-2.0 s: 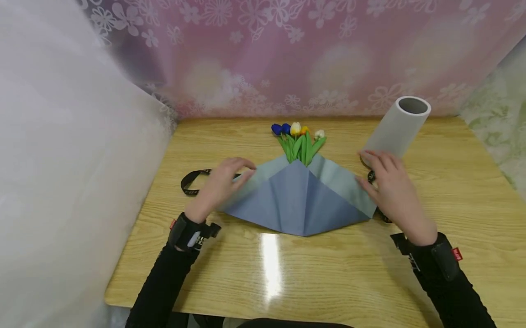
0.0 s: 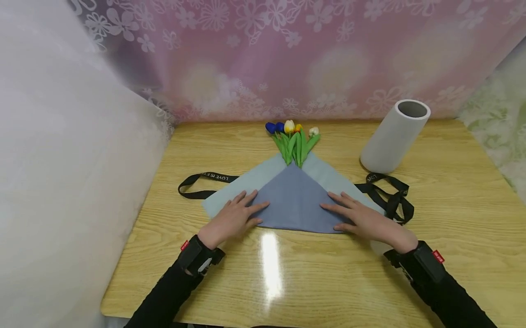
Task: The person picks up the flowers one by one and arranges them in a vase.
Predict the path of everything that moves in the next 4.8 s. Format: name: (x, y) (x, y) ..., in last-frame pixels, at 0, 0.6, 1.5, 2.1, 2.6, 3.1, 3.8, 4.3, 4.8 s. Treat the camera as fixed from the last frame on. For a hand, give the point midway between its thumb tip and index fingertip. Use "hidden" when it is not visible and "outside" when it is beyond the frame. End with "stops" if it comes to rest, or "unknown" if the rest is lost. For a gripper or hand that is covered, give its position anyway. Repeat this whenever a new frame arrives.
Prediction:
light blue wrapping paper: (294, 199) (296, 194) (296, 231) (288, 228) (298, 236) stops
white ceramic vase: (394, 137) (394, 137) (394, 137) (394, 137) (394, 137) (396, 136) (367, 140) (356, 147) hidden
left hand: (268, 212) (261, 181) (260, 219) (247, 218) (294, 163) (405, 115) (372, 122) (361, 130) unknown
right hand: (330, 217) (334, 186) (334, 220) (354, 219) (418, 142) (405, 131) (376, 135) (364, 143) unknown

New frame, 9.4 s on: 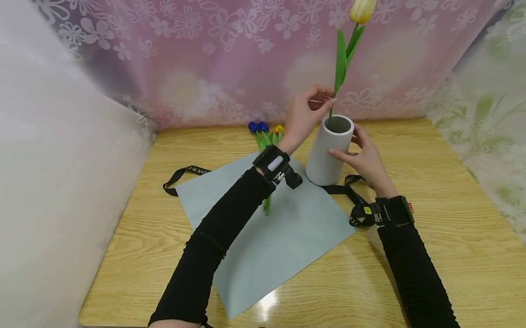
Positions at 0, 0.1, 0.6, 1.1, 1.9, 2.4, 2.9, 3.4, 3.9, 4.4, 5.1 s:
cream and yellow tulip: (339, 77) (342, 82) (354, 90) (363, 96) stops
left hand: (338, 99) (339, 104) (343, 116) (344, 122) (345, 114) (322, 108) (286, 122) (283, 153) (278, 167) (275, 165) (278, 162)

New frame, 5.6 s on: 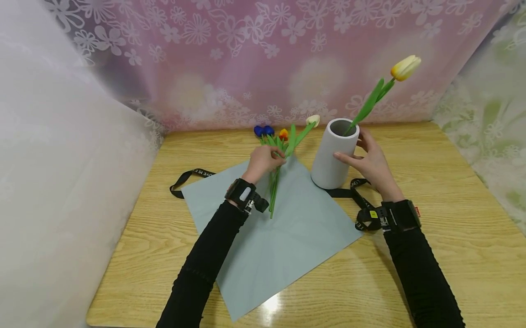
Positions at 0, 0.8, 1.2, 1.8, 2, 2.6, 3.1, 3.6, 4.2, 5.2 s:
small white tulip: (288, 153) (297, 130) (306, 98) (334, 51) (346, 48) (349, 64) (345, 91) (349, 105) stops
left hand: (289, 160) (300, 135) (309, 113) (337, 68) (347, 62) (352, 77) (347, 105) (350, 120) (350, 116) (314, 110)

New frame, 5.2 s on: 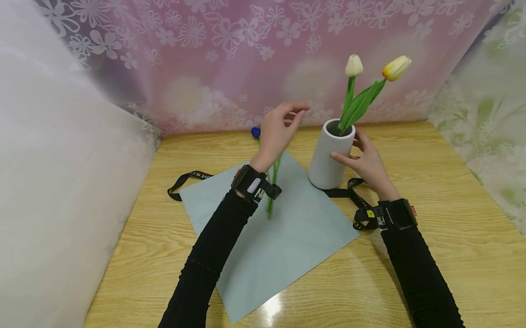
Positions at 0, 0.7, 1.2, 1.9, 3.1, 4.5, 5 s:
blue tulip: (266, 149) (266, 149) (266, 158) (265, 161) (262, 150) (303, 73) (316, 41)
left hand: (310, 111) (279, 137) (270, 160) (268, 168) (267, 148) (308, 86) (320, 54)

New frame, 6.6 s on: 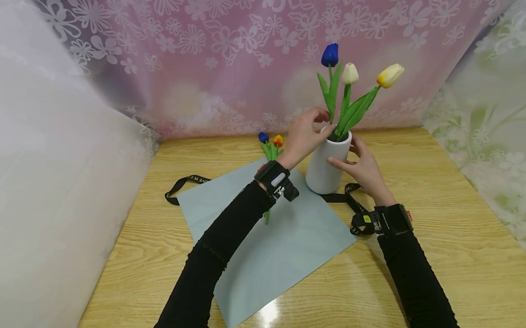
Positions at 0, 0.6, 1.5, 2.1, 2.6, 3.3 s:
left hand: (335, 122) (334, 125) (300, 121) (278, 156) (275, 175) (275, 178)

